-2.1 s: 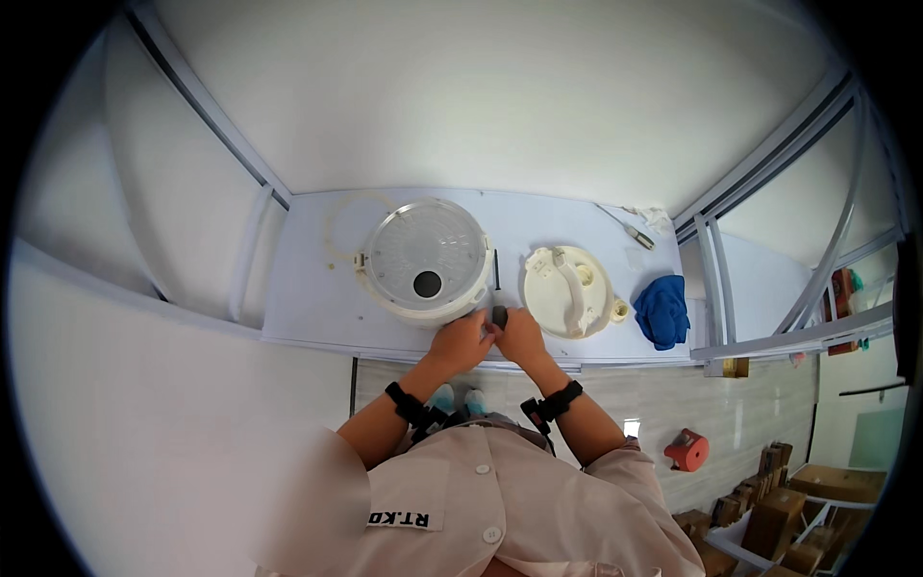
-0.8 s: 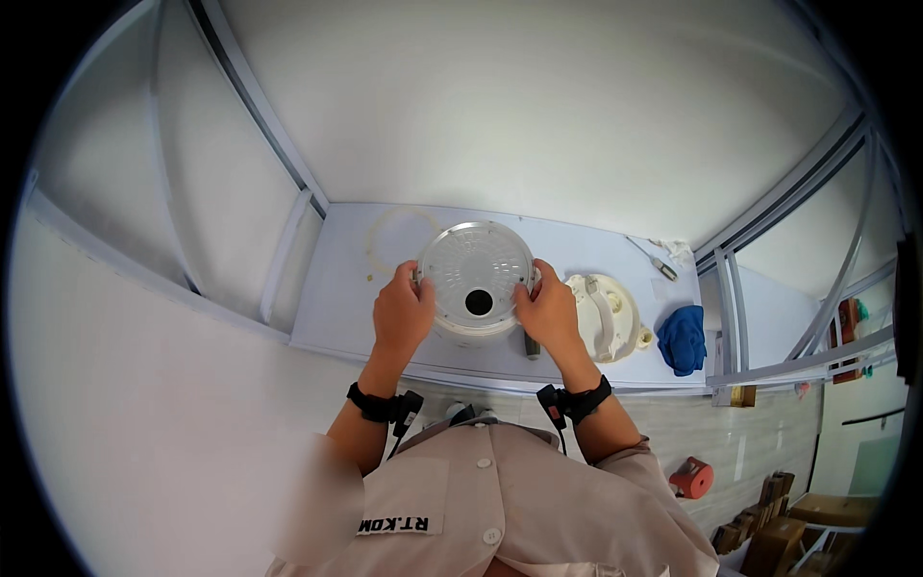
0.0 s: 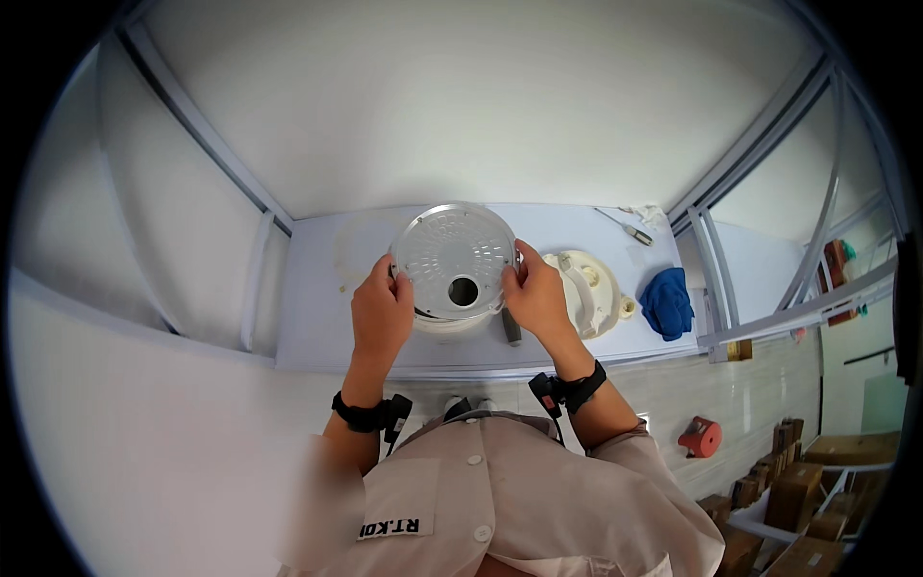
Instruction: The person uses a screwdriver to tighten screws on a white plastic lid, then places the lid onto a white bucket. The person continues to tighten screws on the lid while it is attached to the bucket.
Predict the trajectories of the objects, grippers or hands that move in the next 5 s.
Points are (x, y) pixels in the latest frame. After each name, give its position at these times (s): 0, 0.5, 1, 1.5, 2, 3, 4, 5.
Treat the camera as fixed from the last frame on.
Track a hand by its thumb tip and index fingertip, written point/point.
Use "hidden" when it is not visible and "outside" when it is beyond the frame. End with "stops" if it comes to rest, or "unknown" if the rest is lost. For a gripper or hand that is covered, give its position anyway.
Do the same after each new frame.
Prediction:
large gray-handled screwdriver: (509, 317) (509, 317) (509, 317) (509, 317) (509, 317) (509, 317) (509, 308) (533, 275)
round metal inner lid: (456, 261) (558, 262) (618, 281) (621, 293) (614, 294) (622, 294) stops
white bucket-like rice cooker body: (456, 291) (456, 291) (456, 291) (456, 291) (456, 291) (456, 291) (443, 274) (460, 270)
left hand: (402, 277)/(392, 259) (502, 268)/(493, 246) (576, 286)/(565, 265) (585, 307)/(573, 282) (582, 308)/(569, 285) (575, 306)/(562, 285) (448, 326)/(448, 316) (484, 327)/(479, 317)
right hand: (508, 271)/(517, 244) (601, 284)/(611, 260) (643, 299)/(654, 281) (642, 309)/(651, 293) (635, 311)/(644, 297) (628, 305)/(630, 285) (500, 332)/(513, 306) (533, 317)/(543, 294)

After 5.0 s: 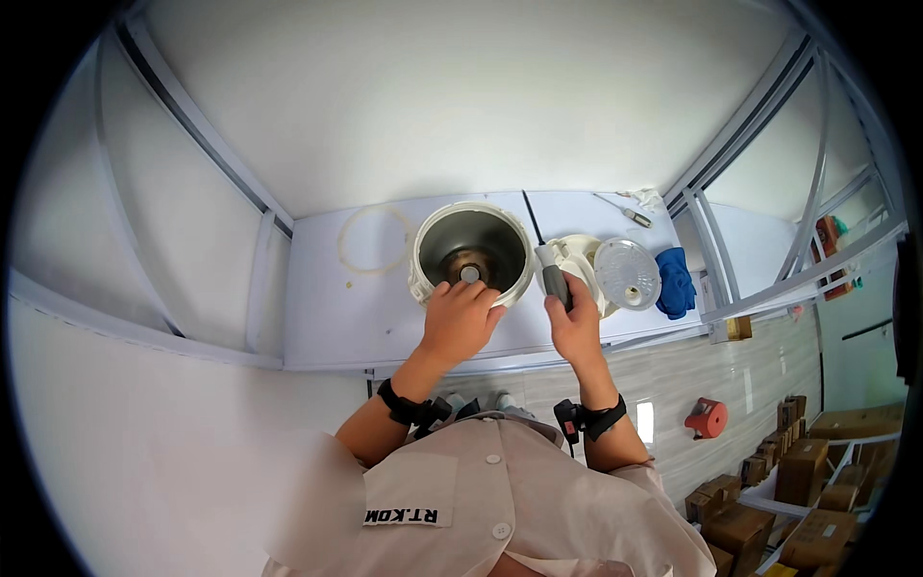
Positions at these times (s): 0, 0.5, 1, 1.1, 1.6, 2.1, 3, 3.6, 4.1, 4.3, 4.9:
large gray-handled screwdriver: (545, 255) (498, 258) (487, 255) (491, 251) (510, 253) (550, 284) (535, 371) (534, 367) (532, 361) stops
left hand: (499, 311)/(493, 301) (468, 314)/(458, 299) (489, 308)/(475, 301) (499, 305)/(486, 292) (487, 323)/(474, 293) (512, 313)/(509, 292) (536, 367)/(536, 368) (538, 365)/(537, 354) (536, 359)/(532, 355) (536, 358)/(531, 356) (540, 351)/(532, 359)
right hand: (547, 298)/(554, 276) (514, 305)/(516, 270) (501, 299)/(507, 262) (504, 298)/(511, 261) (519, 298)/(527, 264) (550, 328)/(565, 297) (540, 411)/(554, 382) (535, 402)/(549, 379) (536, 398)/(548, 373) (537, 397)/(548, 373) (551, 380)/(536, 374)

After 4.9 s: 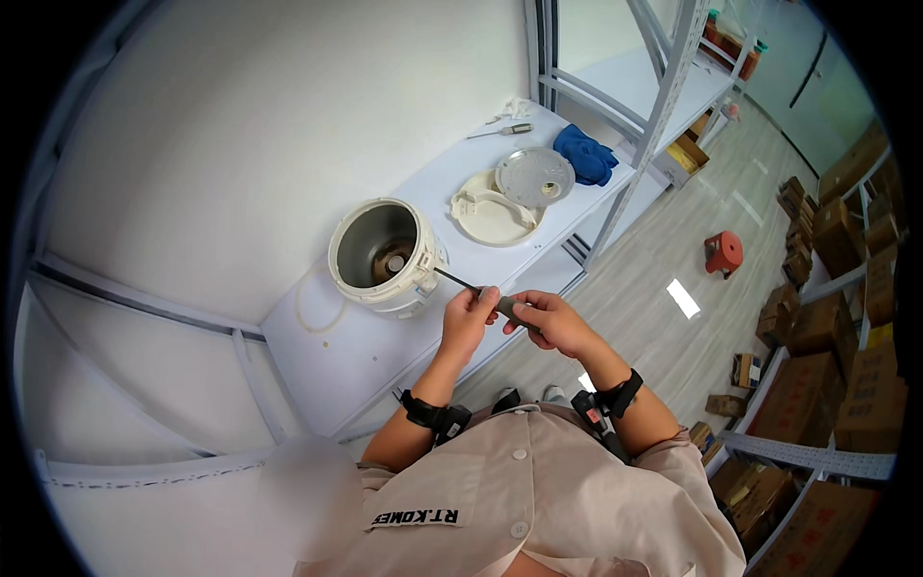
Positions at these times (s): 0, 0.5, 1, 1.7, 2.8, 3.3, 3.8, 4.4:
left hand: (492, 286)/(495, 298) (493, 290)/(498, 302) (481, 292)/(496, 297) (482, 296)/(493, 305) (495, 307)/(494, 300) (489, 307)/(489, 299) (490, 311)/(486, 284) (484, 300)/(483, 292)
right hand: (514, 302)/(503, 307) (514, 318)/(507, 296) (511, 310)/(505, 321) (507, 323)/(507, 322) (501, 336)/(506, 311) (500, 341)/(503, 310) (509, 309)/(498, 318) (502, 325)/(505, 301)

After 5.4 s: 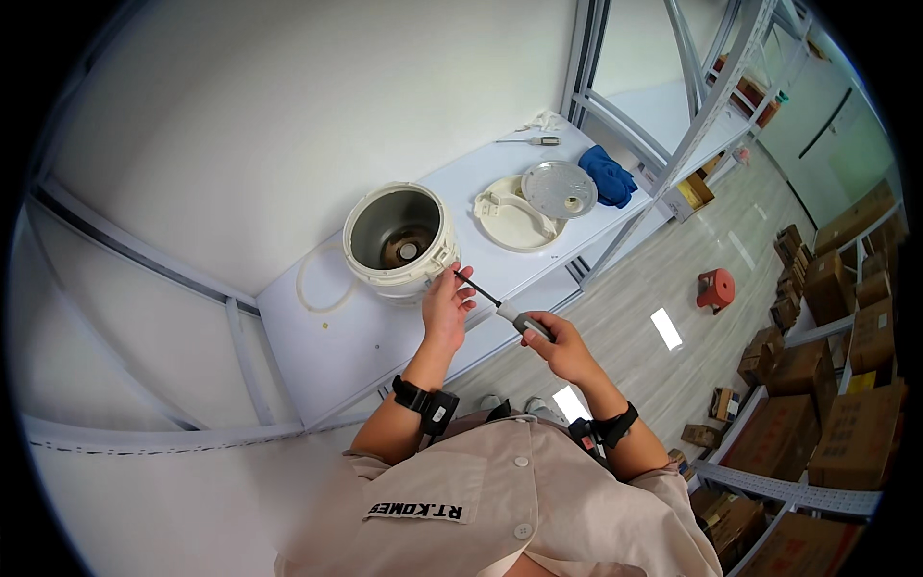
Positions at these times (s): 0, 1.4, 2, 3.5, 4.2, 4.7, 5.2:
large gray-handled screwdriver: (506, 310) (485, 257) (473, 250) (521, 263) (525, 271) (520, 267) (489, 261)
small white plastic hinge cover: (446, 264) (445, 265) (445, 270) (513, 300) (499, 314) (502, 290) (464, 281)
left hand: (447, 270)/(457, 264) (435, 274)/(456, 284) (437, 281)/(433, 291) (512, 302)/(506, 301) (493, 314)/(490, 314) (496, 301)/(491, 299) (467, 289)/(453, 285)
right hand: (522, 334)/(519, 322) (491, 296)/(475, 268) (484, 288)/(458, 263) (538, 296)/(513, 281) (542, 296)/(521, 284) (529, 294)/(520, 283) (492, 289)/(478, 272)

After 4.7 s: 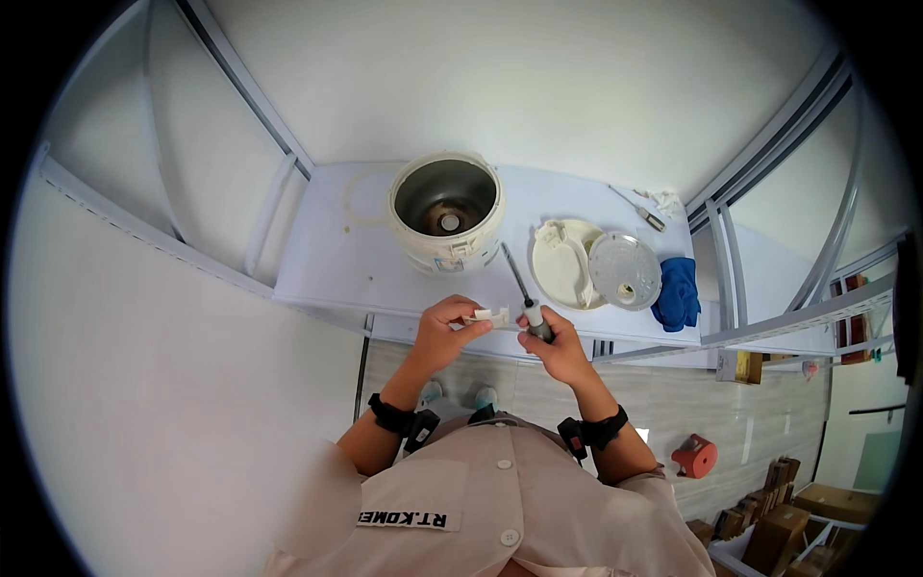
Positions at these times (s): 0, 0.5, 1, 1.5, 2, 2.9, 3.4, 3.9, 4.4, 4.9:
large gray-handled screwdriver: (531, 310) (510, 284) (508, 276) (504, 269) (504, 263) (499, 252) (479, 244) stops
small white plastic hinge cover: (495, 317) (472, 285) (469, 274) (466, 271) (467, 264) stops
left hand: (486, 322)/(484, 317) (470, 292)/(462, 280) (470, 283)/(453, 269) (472, 279)/(457, 270) (472, 275)/(450, 253) (467, 272)/(454, 250) (467, 267)/(457, 250) (470, 268)/(454, 244) stops
right hand: (519, 338)/(519, 323) (492, 309)/(494, 285) (490, 300)/(494, 273) (488, 293)/(491, 267) (487, 288)/(490, 262) (475, 269)/(492, 255) (469, 263)/(474, 242) (469, 264)/(473, 242) (480, 263)/(482, 244) (479, 264)/(481, 245)

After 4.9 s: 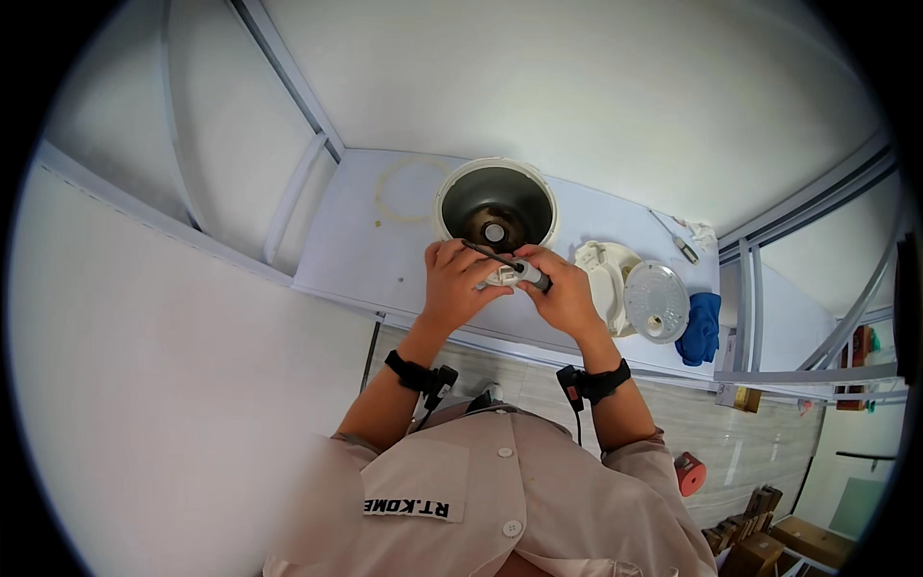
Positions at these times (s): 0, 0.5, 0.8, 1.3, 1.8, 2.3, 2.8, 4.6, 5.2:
large gray-handled screwdriver: (525, 270) (532, 272) (555, 312) (546, 342) (542, 341) (540, 340) (542, 338) (538, 333) (540, 329)
small white plastic hinge cover: (503, 277) (506, 272) (507, 270) (511, 266) stops
left hand: (508, 292)/(504, 259) (511, 284)/(506, 256) (514, 281)/(510, 250) (508, 277)/(515, 246) (508, 275)/(516, 243) (508, 275)/(516, 243) (508, 275)/(517, 243) (533, 310)/(537, 314) (535, 311)/(537, 320)
right hand: (520, 283)/(526, 265) (523, 287)/(535, 267) (546, 335)/(557, 313) (542, 366)/(553, 344) (538, 366)/(551, 342) (533, 372)/(550, 344) (555, 363)/(559, 344) (552, 370)/(565, 356) (546, 366)/(565, 351)

